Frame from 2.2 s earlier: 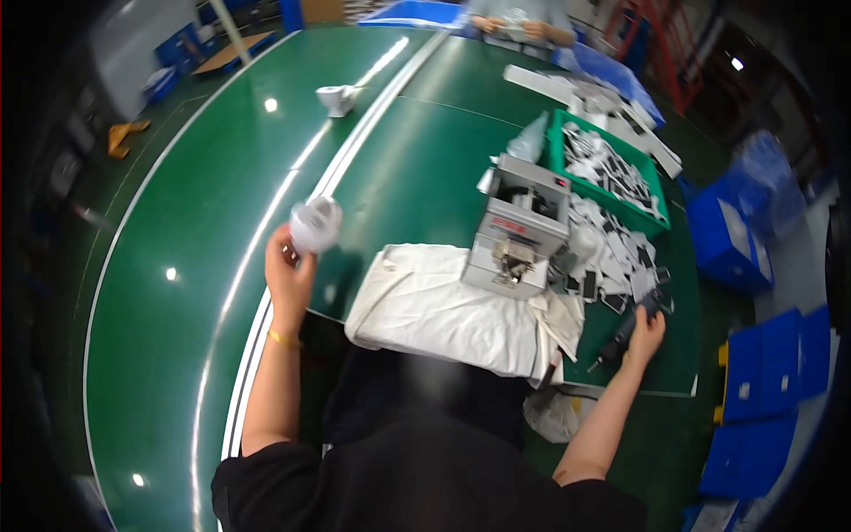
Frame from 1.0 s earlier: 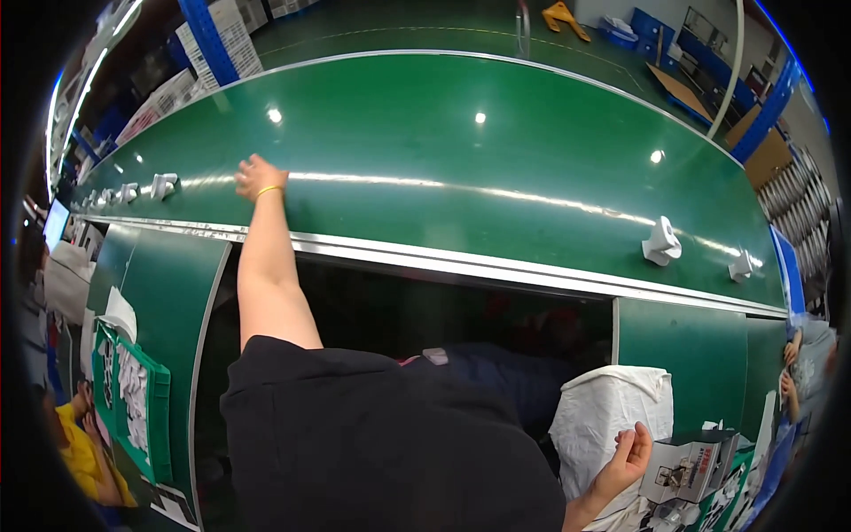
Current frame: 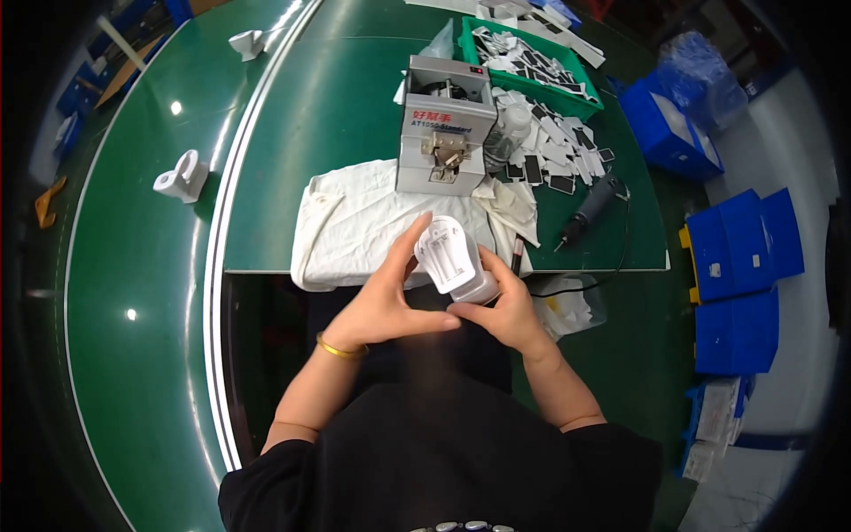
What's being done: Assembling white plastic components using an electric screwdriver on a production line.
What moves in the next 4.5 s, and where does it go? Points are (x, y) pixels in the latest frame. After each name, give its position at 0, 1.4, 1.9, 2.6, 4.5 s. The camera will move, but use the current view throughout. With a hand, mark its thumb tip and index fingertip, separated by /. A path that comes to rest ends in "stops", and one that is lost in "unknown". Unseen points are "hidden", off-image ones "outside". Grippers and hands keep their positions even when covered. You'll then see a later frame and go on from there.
white plastic toy toilet: (455, 259) (431, 275) (428, 278) (435, 264) (439, 261)
dark electric screwdriver: (590, 209) (590, 209) (590, 209) (594, 215) (457, 74)
white plastic battery cover: hidden (436, 279) (433, 298) (438, 269) (441, 269)
left hand: (448, 309)/(427, 217) (441, 311)/(421, 237) (425, 290)/(401, 233) (447, 303)/(422, 219) (448, 304)/(457, 254)
right hand: (451, 311)/(469, 248) (450, 260)/(443, 232) (440, 280)/(444, 235) (590, 178)/(620, 173) (464, 81)/(478, 39)

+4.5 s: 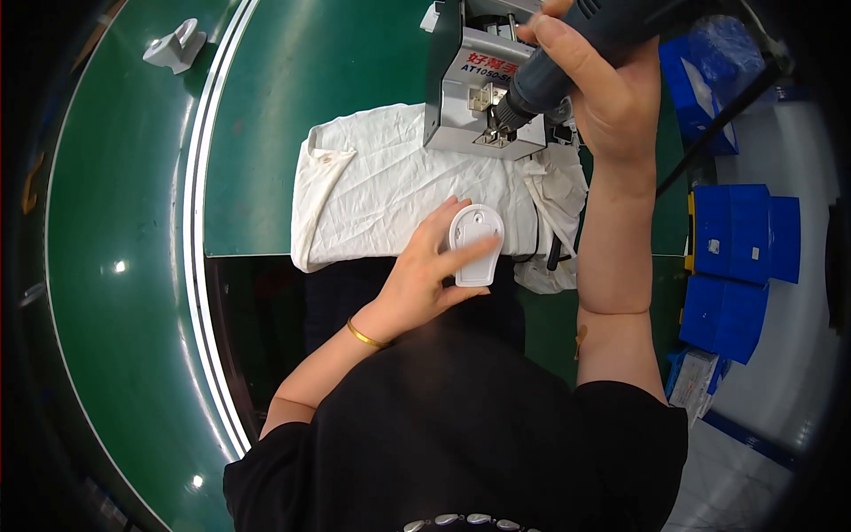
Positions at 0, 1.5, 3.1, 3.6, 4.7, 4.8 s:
dark electric screwdriver: (585, 47) (627, 212) (617, 148) (619, 176) (672, 160) (660, 172)
left hand: (478, 291)/(498, 242) (478, 285)/(440, 182) (479, 282)/(453, 187) stops
right hand: (610, 74)/(637, 12) (572, 193)/(602, 104) (611, 152)/(598, 73) (539, 169)/(567, 96) (677, 129)/(675, 131) (662, 140)/(662, 146)

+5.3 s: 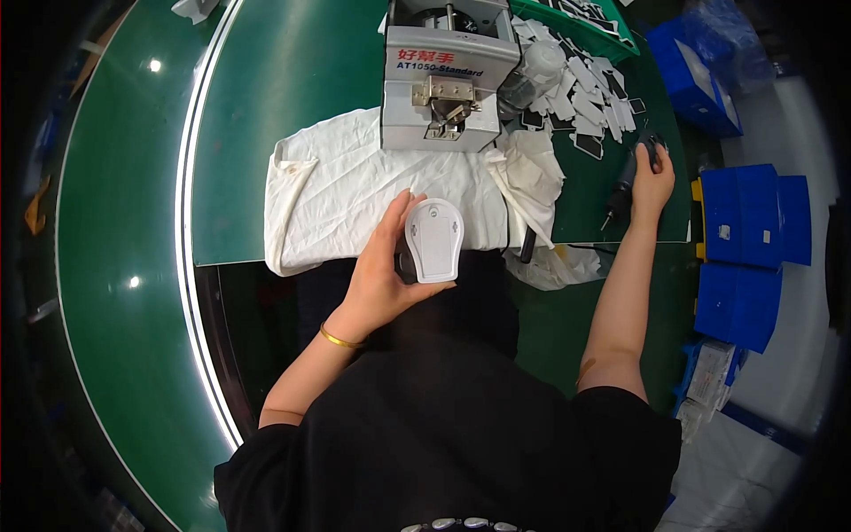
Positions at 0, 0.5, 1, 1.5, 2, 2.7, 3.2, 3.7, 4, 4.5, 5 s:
white plastic toy toilet: (431, 241) (427, 240) (427, 246) hidden hidden (428, 242) (374, 232) (143, 204) (130, 196) (133, 161) (133, 161)
white plastic toy toilet: hidden hidden hidden hidden hidden hidden hidden outside outside outside (225, 512)
small white wiping cloth: (533, 170) (538, 138) (543, 72) (546, 71) (495, 251) (530, 163) stops
white plastic battery cover: (435, 247) (436, 245) (437, 249) hidden hidden (439, 241) (364, 212) hidden hidden hidden hidden
right hand: (636, 143)/(645, 142) (539, 144)/(543, 130) (560, 64)/(556, 53) (571, 71)/(563, 58) (490, 255)/(469, 247) (503, 213)/(490, 201) (424, 260)/(438, 201) (383, 251)/(378, 187) (400, 256)/(388, 228) (387, 262)/(390, 260) (376, 302)/(356, 281)

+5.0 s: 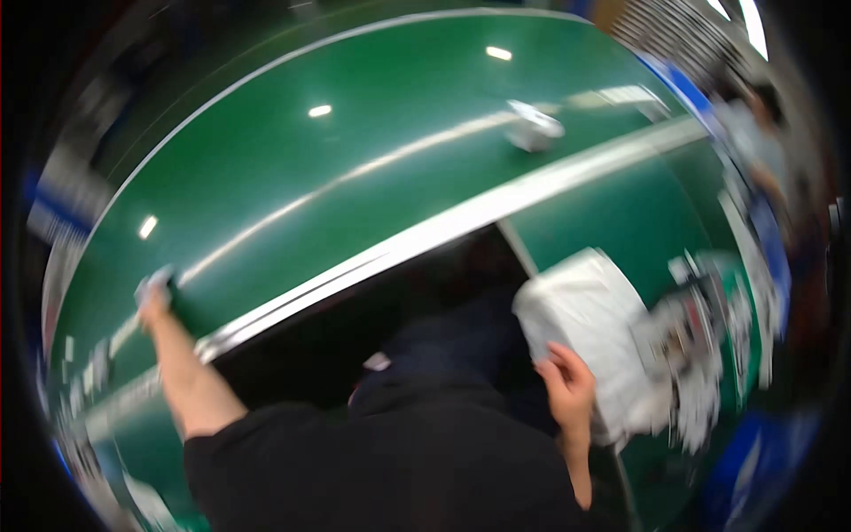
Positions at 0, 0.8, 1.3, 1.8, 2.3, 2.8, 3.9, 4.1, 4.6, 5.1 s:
white plastic toy toilet: (156, 286) (594, 367) (585, 362) (576, 358) (568, 364) (565, 368) (570, 382) (569, 388) (589, 359) (584, 364)
white plastic battery cover: hidden (688, 399) (669, 389) (693, 373) (615, 353) (606, 357) (618, 380) (616, 387) hidden hidden
left hand: (147, 295)/(133, 295) (594, 393)/(625, 328) unknown
right hand: (539, 361)/(543, 340) (569, 400)/(609, 370) (664, 380)/(673, 391) (686, 384)/(690, 383) (607, 363)/(608, 352) (600, 364)/(601, 350) (595, 390)/(606, 359) (598, 404)/(612, 368) (643, 383)/(655, 381) (634, 383)/(643, 382)

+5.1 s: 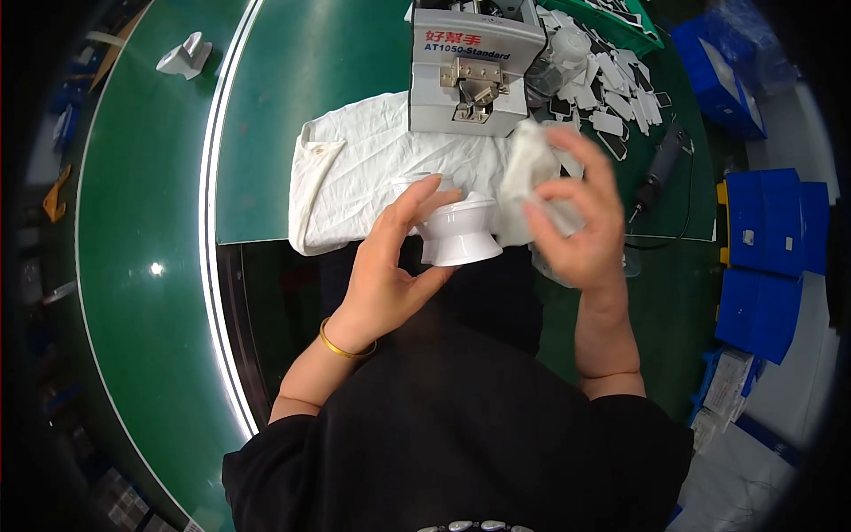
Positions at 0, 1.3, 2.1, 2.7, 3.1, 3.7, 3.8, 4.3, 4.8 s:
dark electric screwdriver: (660, 166) (664, 169) outside (591, 4) (597, 151) (587, 146) (585, 144) (579, 126) (586, 123)
small white wiping cloth: (535, 180) (560, 147) stops
left hand: (446, 263)/(437, 177) (468, 274)/(474, 210) (456, 267)/(471, 210) (465, 264)/(481, 218) stops
right hand: (533, 201)/(543, 192) (656, 154)/(668, 156) (531, 22)/outside outside (522, 131)/(553, 51) (511, 133)/(543, 53) (507, 133)/(535, 57) (497, 119)/(523, 59) (507, 123)/(527, 56)

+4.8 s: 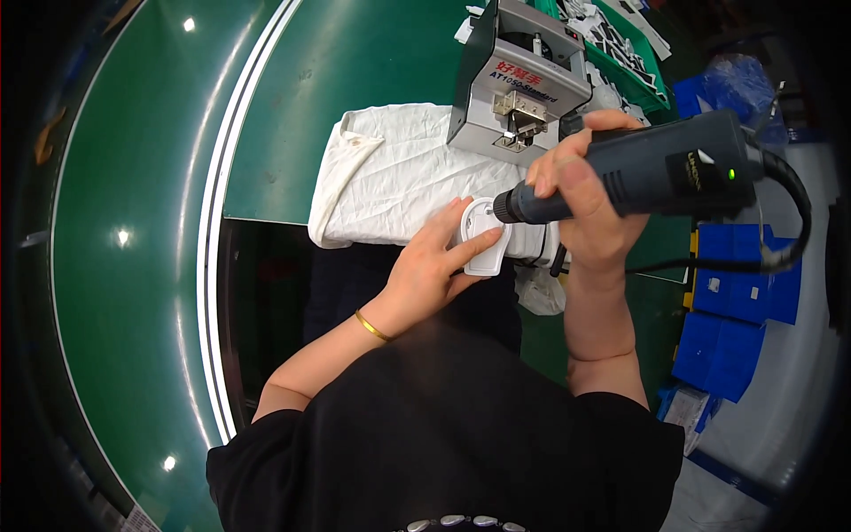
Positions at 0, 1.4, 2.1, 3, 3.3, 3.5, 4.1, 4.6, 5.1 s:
white plastic toy toilet: (484, 237) (184, 133) (199, 76) stops
white plastic toy toilet: hidden outside outside (449, 295) (497, 254) (476, 248) stops
dark electric screwdriver: (632, 174) (649, 207) stops
white plastic battery cover: hidden hidden hidden hidden hidden hidden (570, 210) (484, 254) (474, 256)
left hand: (472, 278)/(499, 234) (201, 148)/(179, 146) (193, 479)/(191, 503) (434, 319)/(438, 227) (497, 294)/(473, 190) (477, 288)/(461, 189) (474, 287)/(455, 188) (477, 285)/(457, 191) (472, 288)/(458, 199)
right hand: (572, 161)/(594, 110) (598, 169)/(609, 155) (386, 238)/(378, 227) (448, 326)/(451, 249) (488, 292)/(505, 244) (594, 187)/(601, 169) (571, 202)/(579, 176) (487, 251)/(488, 230) (487, 242)/(495, 198)

